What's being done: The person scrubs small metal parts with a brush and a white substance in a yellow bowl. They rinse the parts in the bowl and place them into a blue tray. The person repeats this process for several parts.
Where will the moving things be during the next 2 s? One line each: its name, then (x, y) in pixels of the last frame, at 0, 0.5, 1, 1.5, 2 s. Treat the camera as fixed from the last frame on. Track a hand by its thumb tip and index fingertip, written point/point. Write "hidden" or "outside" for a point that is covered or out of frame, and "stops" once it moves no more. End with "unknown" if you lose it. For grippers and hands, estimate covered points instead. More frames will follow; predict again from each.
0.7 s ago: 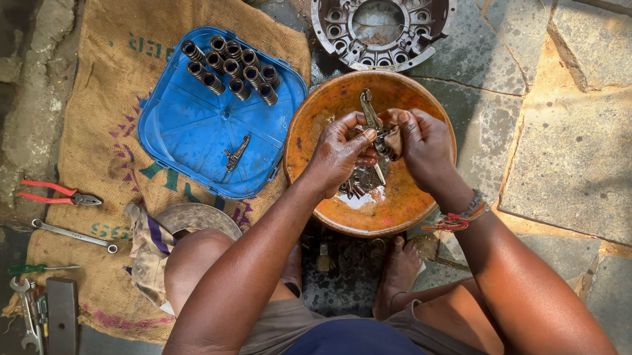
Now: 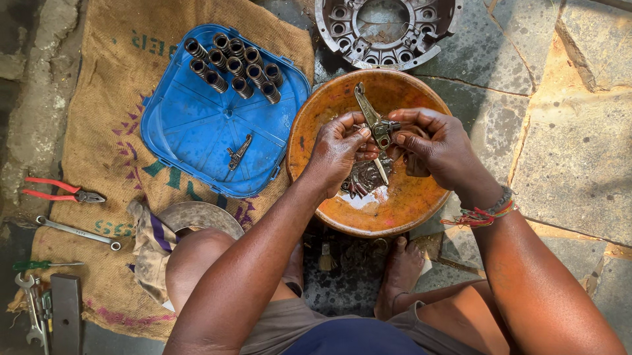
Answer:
left hand: (369, 128)/(375, 122) (370, 131)/(377, 127) (373, 133)/(378, 138) (371, 135)/(374, 148) (372, 138)/(374, 143)

